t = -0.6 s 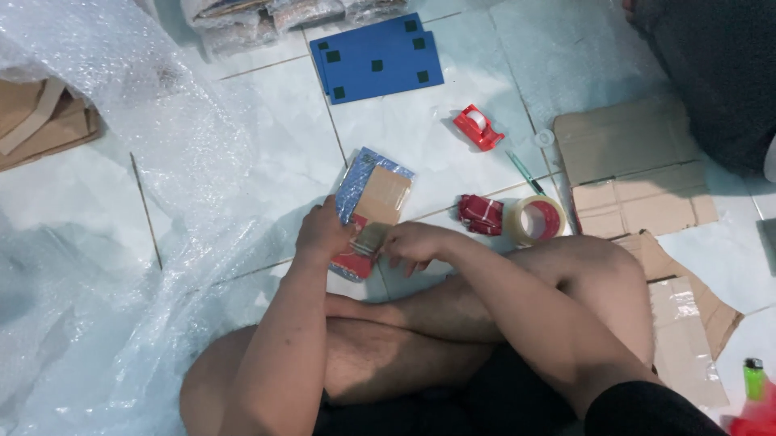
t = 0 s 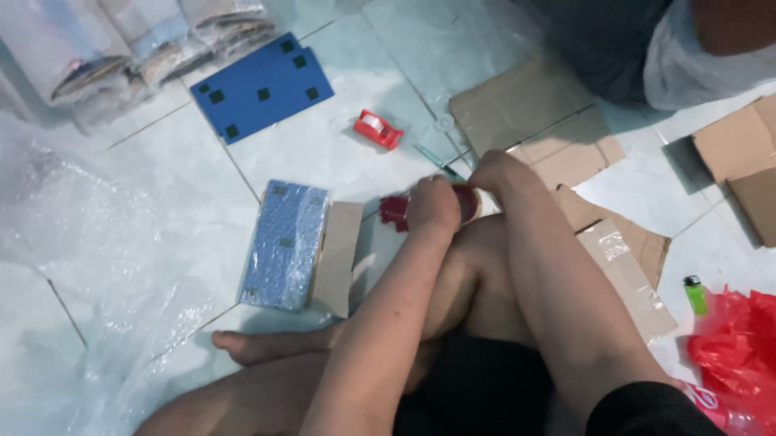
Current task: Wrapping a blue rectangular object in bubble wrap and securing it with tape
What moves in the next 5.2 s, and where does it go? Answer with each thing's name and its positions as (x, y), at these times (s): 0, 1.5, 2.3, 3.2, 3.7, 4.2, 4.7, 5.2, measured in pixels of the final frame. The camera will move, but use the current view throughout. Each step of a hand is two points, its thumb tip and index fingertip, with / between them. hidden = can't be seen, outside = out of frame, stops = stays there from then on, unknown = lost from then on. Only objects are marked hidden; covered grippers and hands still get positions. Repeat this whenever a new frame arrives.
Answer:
clear packing tape roll with red core: (464, 202) (333, 215) (307, 224) (263, 214) (263, 220) (284, 219) (290, 222) (274, 242)
left hand: (448, 193)/(440, 187) (306, 259)/(296, 247) (332, 246)/(322, 231) (298, 248)/(285, 229) (260, 235)/(275, 223) (241, 237)/(278, 222) (249, 231)/(281, 214) (237, 233)/(252, 208)
right hand: (471, 186)/(485, 181) (338, 194)/(352, 182) (341, 224)/(324, 189) (322, 256)/(304, 215) (311, 248)/(311, 222) (348, 204)/(323, 169) (335, 230)/(331, 173) (318, 282)/(306, 191)

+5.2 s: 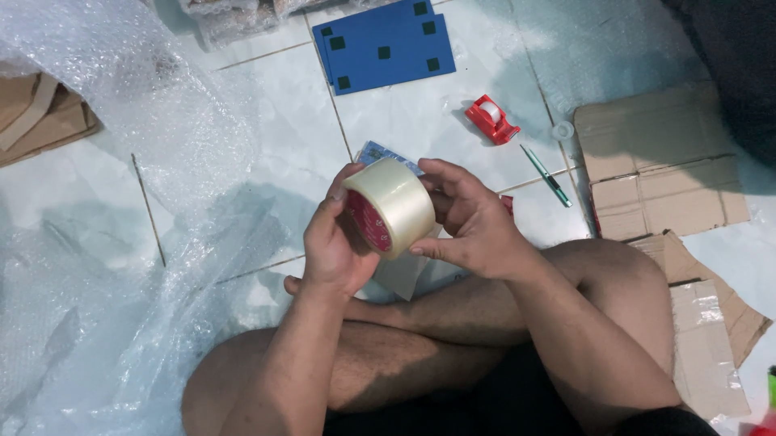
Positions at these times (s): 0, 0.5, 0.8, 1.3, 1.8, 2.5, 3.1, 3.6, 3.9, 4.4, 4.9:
clear packing tape roll with red core: (388, 207) (387, 212) (385, 211) (364, 212) (358, 216) (392, 208) (409, 208) (404, 213) (403, 222) (408, 213) (410, 226)
left hand: (341, 189)/(357, 167) (336, 191)/(355, 174) (333, 197)/(347, 178) (316, 208)/(336, 168) (318, 226)/(319, 177) (395, 242)/(359, 187) (408, 217)/(421, 223) (411, 248)/(429, 226) (398, 228)/(416, 217) (395, 239)/(414, 225) (407, 225)/(415, 218)
right hand: (410, 257)/(420, 162) (414, 258)/(415, 181) (414, 248)/(418, 179) (403, 241)/(403, 193) (396, 256)/(383, 225) (421, 223)/(418, 185) (438, 179)/(420, 161) (428, 185)/(409, 160) (419, 200)/(405, 173) (422, 188)/(415, 173) (414, 213)/(403, 201)

